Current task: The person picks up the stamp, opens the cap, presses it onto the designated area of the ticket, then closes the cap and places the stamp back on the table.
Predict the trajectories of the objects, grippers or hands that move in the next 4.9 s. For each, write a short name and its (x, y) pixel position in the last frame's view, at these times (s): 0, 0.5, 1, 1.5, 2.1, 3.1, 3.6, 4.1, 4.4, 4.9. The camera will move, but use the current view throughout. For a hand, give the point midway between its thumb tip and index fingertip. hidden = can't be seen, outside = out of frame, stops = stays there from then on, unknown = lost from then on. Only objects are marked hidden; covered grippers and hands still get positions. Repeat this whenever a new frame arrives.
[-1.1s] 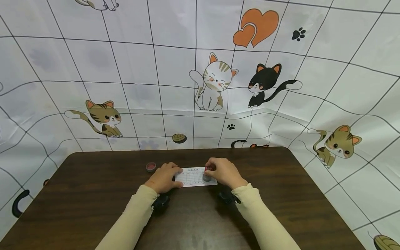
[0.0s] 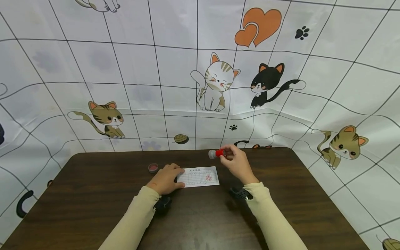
red and grey stamp: (217, 153) (213, 155) (212, 155) (213, 155) (212, 155) (210, 155) (207, 155) stops
round translucent stamp cap: (153, 168) (153, 167) (154, 167) (153, 166) (159, 162) (168, 158) (170, 157) (172, 157) (175, 156) (177, 156)
left hand: (183, 177) (177, 164) (155, 164) (153, 167) (161, 162) (169, 159) (171, 158) (173, 157) (175, 157) (177, 157)
right hand: (218, 153) (214, 155) (215, 155) (215, 155) (214, 155) (211, 155) (209, 155) stops

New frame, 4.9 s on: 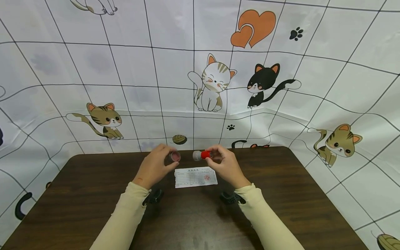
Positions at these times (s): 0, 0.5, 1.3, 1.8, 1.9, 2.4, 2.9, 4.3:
red and grey stamp: (202, 155) (201, 155) (197, 156) (195, 158) (195, 158) (197, 157) (196, 159) (197, 164)
round translucent stamp cap: (175, 156) (178, 157) (181, 159) (183, 159) (183, 159) (184, 159) (185, 160) (187, 163)
left hand: (176, 158) (179, 157) (182, 160) (184, 161) (184, 161) (185, 161) (186, 161) (188, 164)
right hand: (204, 155) (203, 155) (199, 156) (197, 159) (197, 159) (199, 157) (197, 160) (195, 165)

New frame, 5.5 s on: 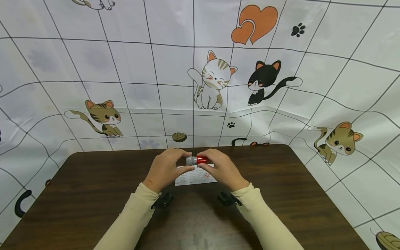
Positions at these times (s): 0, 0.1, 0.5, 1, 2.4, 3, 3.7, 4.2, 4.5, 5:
red and grey stamp: (198, 160) (198, 161) (197, 160) (196, 158) (203, 153) (204, 154) (209, 152) (220, 149) (224, 151) (225, 155)
round translucent stamp cap: (189, 161) (188, 161) (188, 160) (187, 159) (194, 153) (196, 155) (201, 153) (214, 151) (219, 154) (222, 158)
left hand: (190, 161) (190, 161) (190, 161) (189, 159) (180, 172) (181, 177) stops
right hand: (196, 161) (196, 161) (195, 161) (197, 159) (203, 153) (205, 154) (209, 151) (219, 147) (223, 149) (223, 151)

